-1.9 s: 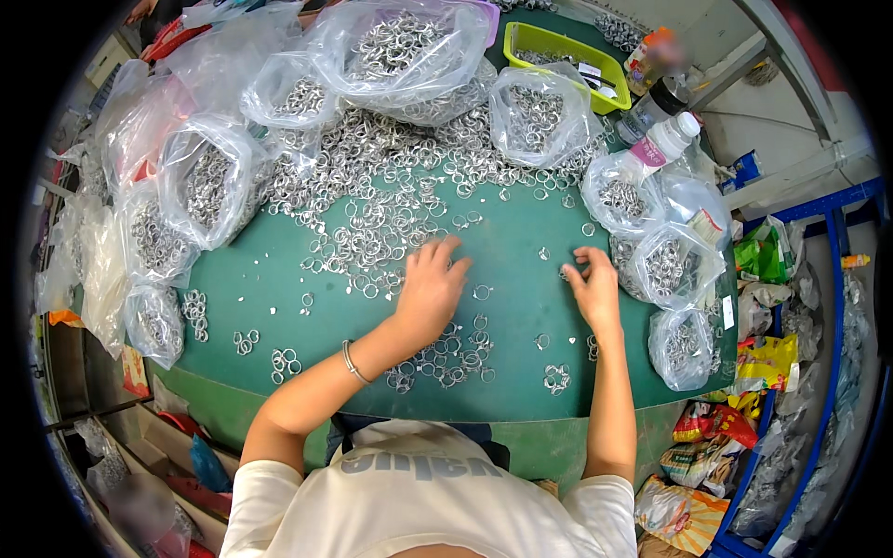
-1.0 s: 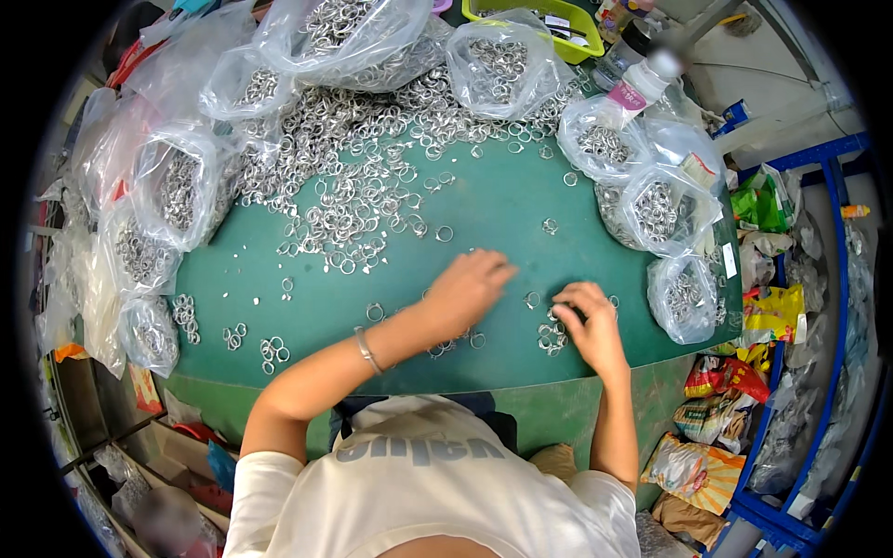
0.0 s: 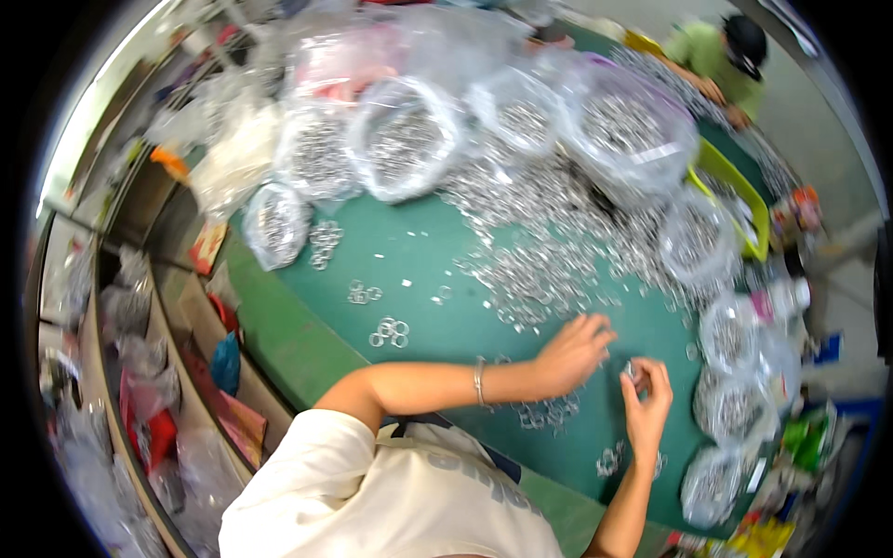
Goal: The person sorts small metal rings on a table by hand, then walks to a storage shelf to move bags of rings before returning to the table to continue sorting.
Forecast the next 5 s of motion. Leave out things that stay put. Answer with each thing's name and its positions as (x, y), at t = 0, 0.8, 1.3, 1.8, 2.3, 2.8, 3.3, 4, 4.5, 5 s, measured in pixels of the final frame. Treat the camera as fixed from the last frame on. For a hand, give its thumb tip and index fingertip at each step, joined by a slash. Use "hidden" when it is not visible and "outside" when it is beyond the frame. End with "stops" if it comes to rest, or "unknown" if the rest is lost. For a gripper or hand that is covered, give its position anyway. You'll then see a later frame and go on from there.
left hand: (594, 351)/(606, 337) (393, 130)/(386, 116) (548, 321)/(567, 294) (546, 305)/(578, 288) (621, 343)/(623, 354) (422, 162)/(426, 130) (623, 284)/(632, 244) (556, 300)/(570, 270) (523, 292)/(539, 263) (529, 324)/(548, 301)
right hand: (619, 378)/(627, 364) (623, 372)/(627, 361) (649, 350)/(672, 331) (647, 360)/(657, 339) (617, 366)/(633, 346) (663, 332)/(681, 315) (651, 291)/(684, 283) (605, 309)/(625, 279) (602, 320)/(614, 300) (603, 321)/(608, 303)

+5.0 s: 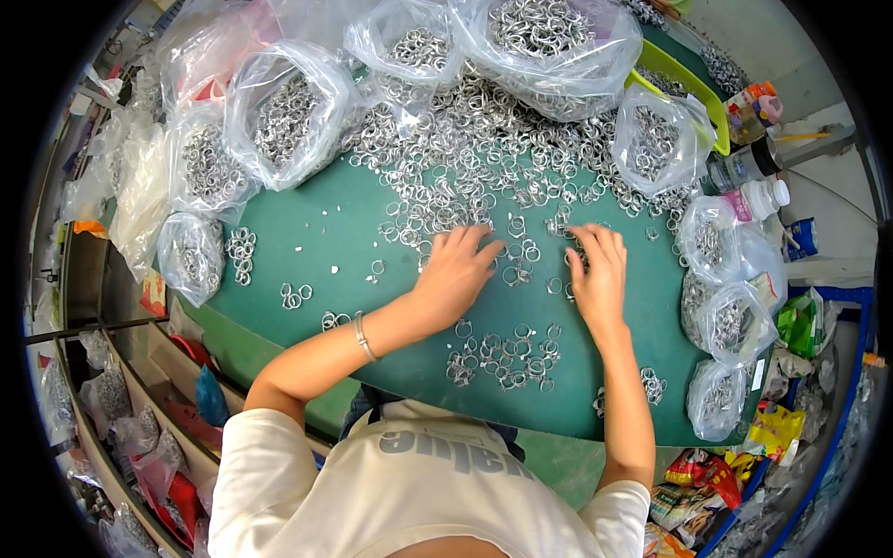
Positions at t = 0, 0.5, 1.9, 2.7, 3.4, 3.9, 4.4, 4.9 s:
single silver ring: hidden hidden hidden hidden hidden hidden (616, 260) (630, 318)
left hand: (487, 274)/(502, 244) (496, 292)/(511, 262) (498, 249)/(516, 224) (553, 255)/(560, 243) (533, 231)/(540, 222) (517, 211)/(525, 202) (546, 233)/(547, 217) (594, 359)/(612, 340)
right hand: (570, 253)/(572, 233) (570, 306)/(569, 293) (607, 351)/(608, 342) (584, 268)/(590, 257) (615, 345)/(620, 335) (618, 289)/(626, 270) (617, 272)/(623, 252) (623, 326)/(628, 304)

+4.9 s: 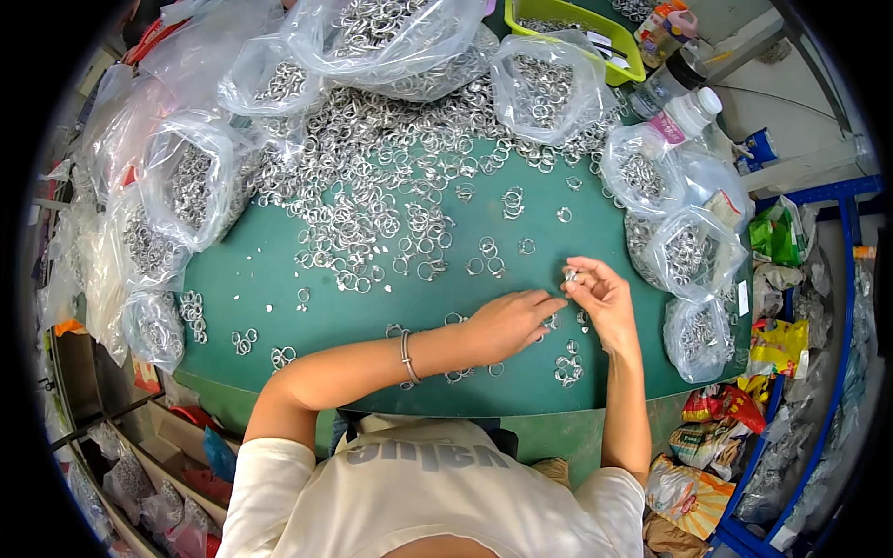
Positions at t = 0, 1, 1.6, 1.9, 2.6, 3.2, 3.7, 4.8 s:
single silver ring: (571, 276) (534, 323) (540, 335) (541, 352) (526, 373) (725, 332) hidden hidden
left hand: (543, 329)/(556, 304) (527, 330)/(534, 315) (529, 341)/(543, 328) (531, 365)/(544, 343) (521, 380)/(537, 363) (479, 344)/(494, 327) (434, 245)/(436, 207) (372, 236)/(381, 211)
right hand: (565, 286)/(565, 262) (533, 338)/(539, 329) (533, 348)/(540, 340) (530, 365)/(530, 355) (521, 384)/(524, 374) (724, 335)/(730, 335) (590, 295)/(598, 270) (466, 229)/(467, 226)

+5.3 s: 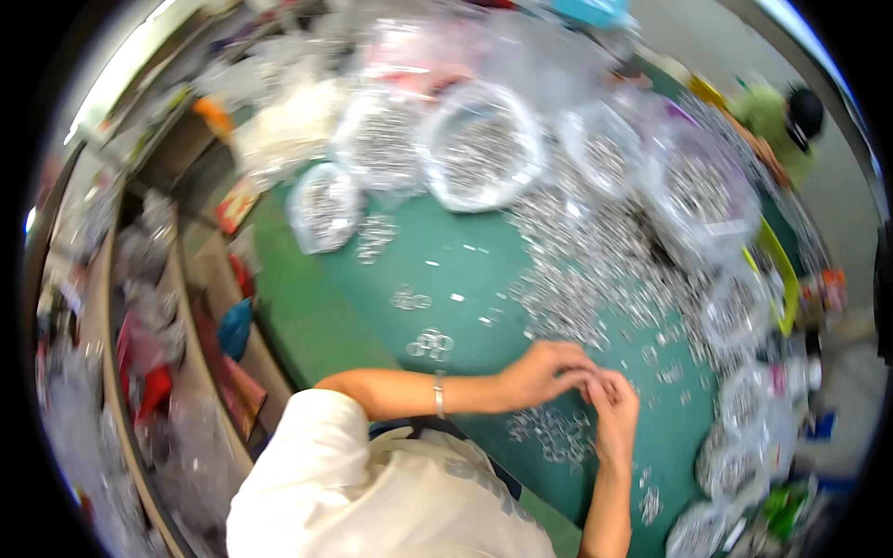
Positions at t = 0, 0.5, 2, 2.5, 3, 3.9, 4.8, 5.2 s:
large bunch of silver rings: (553, 434) (553, 434) (553, 434) (553, 434) (566, 433) (546, 446) (516, 414) (513, 416)
left hand: (584, 378)/(591, 369) (385, 353)/(387, 349) (56, 333)/(55, 330) (441, 399)/(457, 379) (541, 444)/(566, 405) (526, 447)/(554, 434) (472, 456)/(483, 468) (491, 437)/(507, 471)
right hand: (591, 379)/(588, 375) (483, 405)/(484, 391) (437, 375)/(441, 371) (600, 469)/(606, 453) (558, 452)/(604, 418) (546, 466)/(566, 454) (498, 462)/(528, 432) (488, 452)/(520, 394)

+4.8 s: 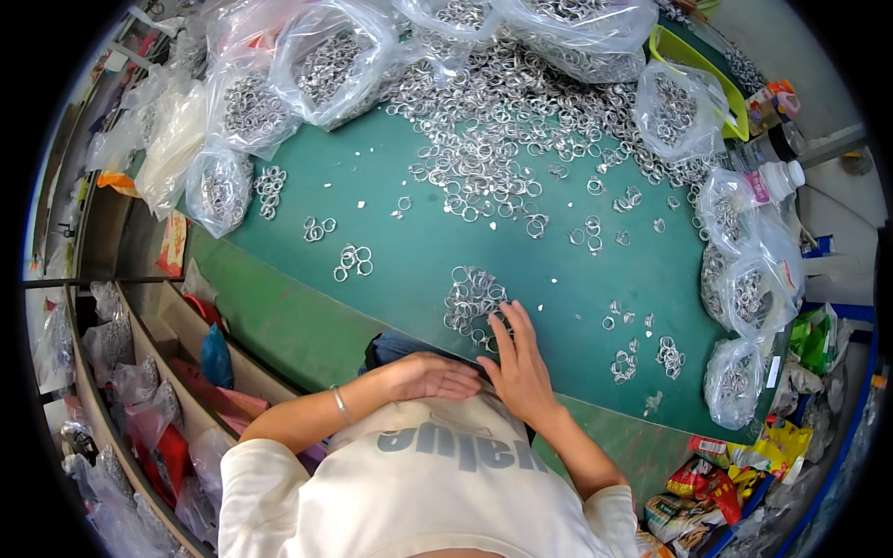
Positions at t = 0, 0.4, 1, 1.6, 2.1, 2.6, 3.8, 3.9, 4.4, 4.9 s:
large bunch of silver rings: (476, 303) (472, 305) (485, 320) (498, 327) (490, 339) (462, 362) (502, 262) (509, 209) (568, 8) hidden
left hand: (456, 368)/(475, 377) (465, 339)/(500, 371) (471, 329)/(505, 377) (473, 327)/(509, 374) (461, 319)/(506, 355) (493, 341)/(507, 354) (507, 228)/(528, 237) (512, 172)/(534, 180) outside (377, 221)/(377, 191)
right hand: (482, 363)/(497, 316) (463, 355)/(465, 276) (473, 341)/(476, 317) (485, 340)/(489, 309) (474, 366)/(468, 333) (461, 391)/(446, 382) (571, 348)/(575, 333) (571, 348)/(574, 334) (563, 343)/(564, 332) (523, 314)/(523, 298)

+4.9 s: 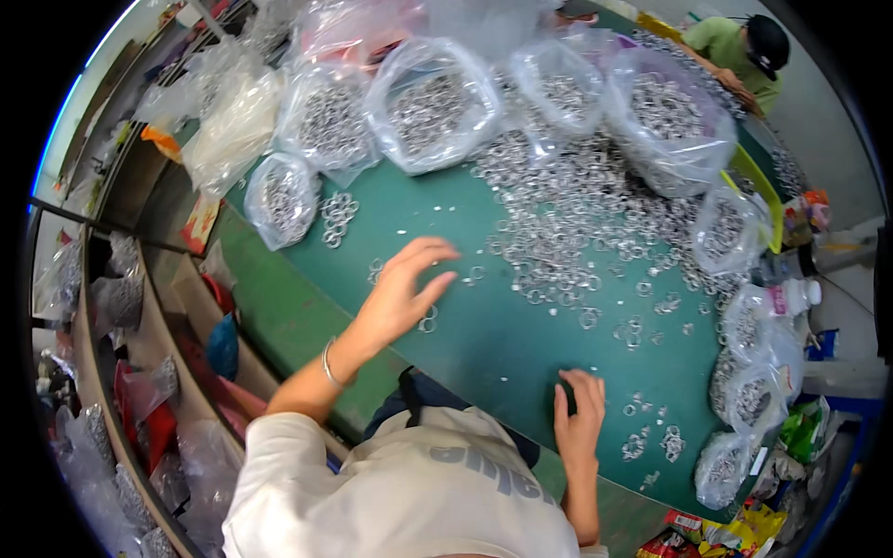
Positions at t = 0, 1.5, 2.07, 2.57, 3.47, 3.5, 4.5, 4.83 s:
small bunch of wide silver rings: (426, 319) (405, 385) (290, 236) (294, 192) hidden hidden hidden hidden
bunch of five silver rings: (377, 271) (377, 271) (377, 271) (377, 271) (382, 370) (377, 366) hidden hidden
left hand: (454, 285)/(461, 258) (432, 364)/(443, 376) (285, 217)/(299, 214) (291, 197)/(291, 184) (390, 353)/(396, 371) (388, 350)/(395, 365) (363, 251)/(363, 230) (344, 264)/(325, 236)
right hand: (560, 390)/(563, 377) (403, 403)/(400, 390) (449, 362)/(448, 356) (437, 348)/(439, 316) (415, 364)/(407, 347) (419, 363)/(411, 347) (426, 299)/(418, 271) (344, 223)/(341, 196)

